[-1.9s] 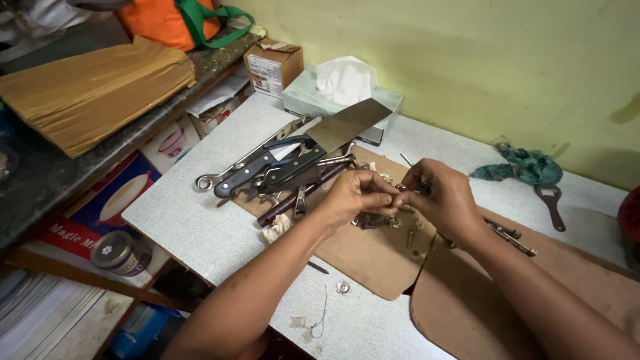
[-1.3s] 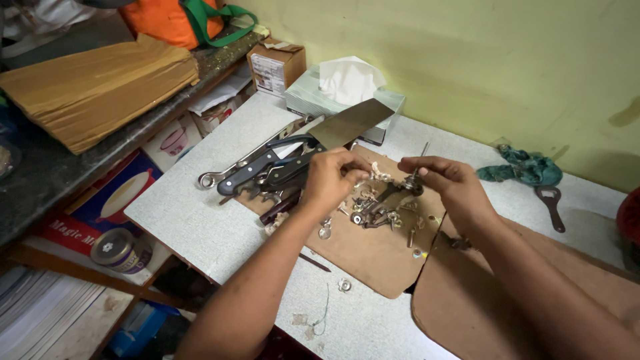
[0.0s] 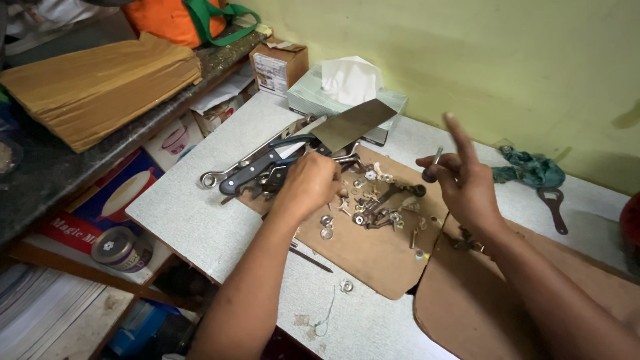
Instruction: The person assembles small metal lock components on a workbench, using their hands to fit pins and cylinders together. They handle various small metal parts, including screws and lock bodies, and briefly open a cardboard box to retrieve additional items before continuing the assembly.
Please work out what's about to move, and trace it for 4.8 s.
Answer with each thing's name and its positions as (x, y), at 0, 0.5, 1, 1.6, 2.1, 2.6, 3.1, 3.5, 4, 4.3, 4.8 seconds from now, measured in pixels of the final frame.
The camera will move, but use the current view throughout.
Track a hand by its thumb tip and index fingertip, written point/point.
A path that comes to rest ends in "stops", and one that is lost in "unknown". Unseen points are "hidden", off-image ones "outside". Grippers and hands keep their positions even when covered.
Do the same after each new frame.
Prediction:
lock cylinder with long spindle: (432, 169) (414, 185) (412, 189) (412, 187) (404, 192) (402, 190) (389, 197) (388, 195) (398, 183) (410, 179) (393, 189)
small metal nut: hidden hidden hidden hidden hidden hidden (376, 190) (379, 187) (372, 172) (355, 173) (374, 175)
left hand: (342, 187)/(336, 180) (318, 181)/(320, 184) (380, 214)/(384, 205) (327, 217)/(329, 208) (337, 219)/(332, 204) (348, 210)/(350, 205) (372, 188)/(375, 184) (373, 188)/(377, 183) (369, 172)/(374, 166) (347, 172)/(354, 167) (364, 180)/(372, 171)
right hand: (437, 168)/(449, 119) (413, 182)/(415, 175) (411, 183)/(422, 179) (416, 180)/(419, 175) (401, 188)/(404, 186) (399, 192)/(404, 186) (393, 201)/(395, 197) (391, 203)/(396, 199) (406, 183)/(399, 183) (413, 177)/(414, 185) (394, 197)/(394, 188)

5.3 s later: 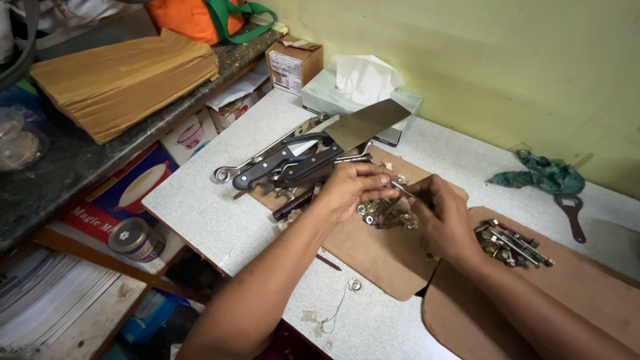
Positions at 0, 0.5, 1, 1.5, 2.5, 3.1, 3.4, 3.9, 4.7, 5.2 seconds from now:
lock cylinder with long spindle: (405, 191) (403, 200) (415, 203) (414, 195) (420, 185) (423, 180) (425, 187) (506, 178) (451, 217) (451, 217)
small metal nut: (392, 183) hidden hidden hidden hidden (403, 177) (408, 186) hidden hidden hidden
left hand: (384, 179)/(390, 175) (397, 196)/(395, 190) (408, 203)/(409, 193) (413, 205)/(414, 196) (399, 183)/(403, 180) (396, 171)/(399, 171) (400, 177)/(403, 180) (398, 191)/(402, 185) (411, 216)/(415, 210) (408, 202)/(413, 196)
right hand: (412, 200)/(413, 197) (415, 207)/(412, 194) (430, 189)/(423, 180) (420, 189)/(422, 182) (417, 200)/(413, 193) (423, 194)/(426, 183) (429, 204)/(430, 196) (500, 196)/(508, 191) (461, 229)/(463, 220) (464, 222)/(463, 210)

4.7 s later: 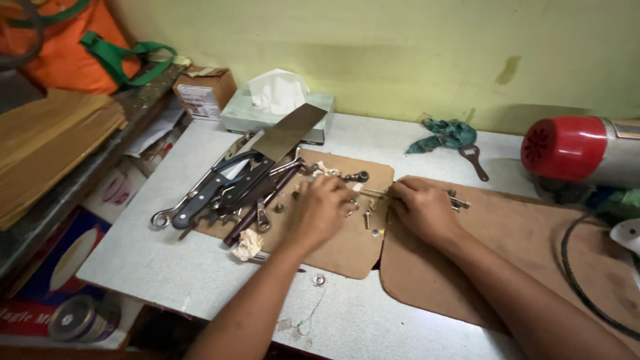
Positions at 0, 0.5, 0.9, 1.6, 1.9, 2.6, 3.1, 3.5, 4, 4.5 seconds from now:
small metal screw: hidden hidden (366, 201) (386, 184) (378, 191) (362, 205) (362, 200) (362, 204) (364, 208) hidden
left hand: (350, 203)/(352, 197) (343, 191)/(345, 185) (360, 200)/(359, 193) (279, 197)/(283, 198) (313, 198)/(323, 183) (353, 209)/(360, 196) (323, 181)/(331, 178) (348, 195)/(352, 187) (357, 208)/(359, 206) (335, 183)/(336, 182)
right hand: (393, 201)/(392, 194) (392, 195)/(388, 185) (380, 211)/(373, 196) (390, 189)/(393, 183) (386, 193)/(383, 191) (368, 212)/(369, 212) (371, 215)/(362, 200) (369, 210)/(375, 199) (370, 215)/(374, 204) (365, 215)/(376, 201)

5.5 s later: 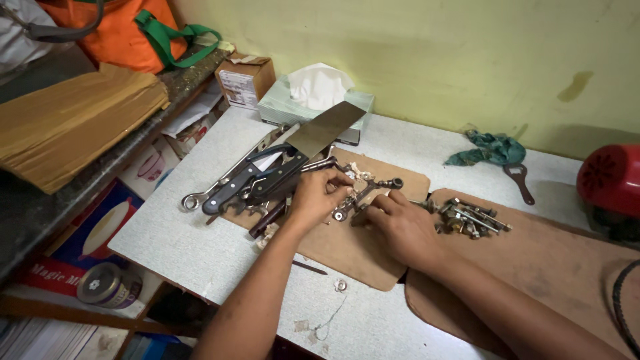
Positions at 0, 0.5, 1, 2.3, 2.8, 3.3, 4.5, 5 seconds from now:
left hand: (349, 190)/(350, 182) (358, 191)/(360, 184) (371, 201)/(377, 195) (353, 180)/(352, 177) (340, 196)/(346, 188) (352, 202)/(357, 192) (378, 218)/(381, 214) (352, 197)/(355, 190)
right hand: (371, 229)/(365, 220) (378, 214)/(383, 205) (388, 211)/(388, 204) (389, 217)/(389, 207) (391, 224)/(389, 211) (391, 215)/(392, 207) (385, 220)/(398, 210) (444, 173)/(447, 169)

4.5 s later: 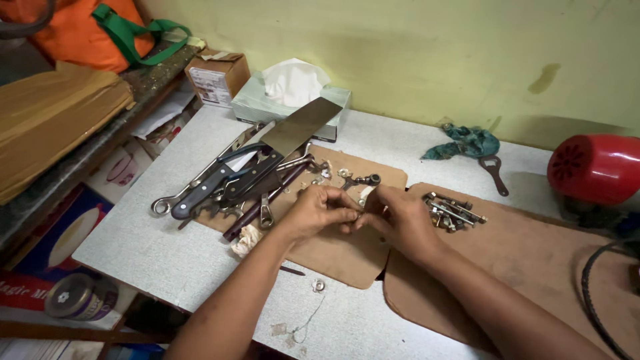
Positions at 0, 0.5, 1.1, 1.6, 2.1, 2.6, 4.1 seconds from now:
short metal screw: hidden hidden hidden (390, 178) (361, 201) (361, 210) hidden
left hand: (356, 216)/(359, 212) (330, 196)/(332, 189) (334, 227)/(342, 213) (339, 230)/(344, 216) (349, 201)/(354, 192) (355, 209)/(358, 203) (78, 129)/(42, 82)
right hand: (363, 218)/(376, 207) (421, 168)/(423, 164) (382, 220)/(370, 206) (394, 182)/(399, 176) (369, 205)/(370, 199) (364, 216)/(374, 209) (356, 208)/(362, 185)

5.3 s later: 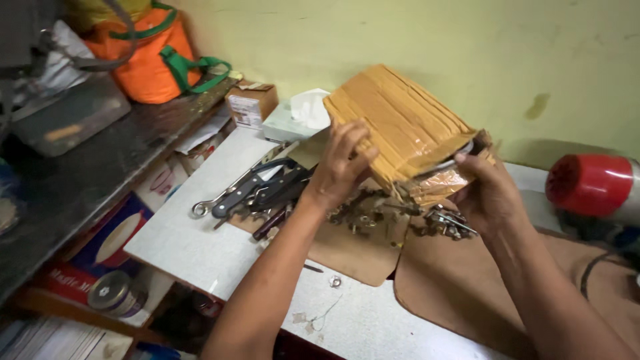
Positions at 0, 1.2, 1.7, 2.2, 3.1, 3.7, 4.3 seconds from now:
tape-wrapped cardboard box: (405, 135) (408, 155) (399, 154) (390, 153) (316, 105) (387, 141) (111, 128)
left hand: (364, 153)/(373, 144) (347, 171)/(357, 138) (361, 139)/(343, 106) (343, 129)/(345, 117) (253, 146)/(250, 112) (341, 145)/(341, 120) (142, 91)/(143, 93)
right hand: (464, 163)/(459, 142) (434, 175)/(446, 134) (426, 181)/(439, 136) (418, 183)/(426, 138) (419, 158)/(415, 145) (442, 148)/(406, 148) (367, 197)/(356, 189)

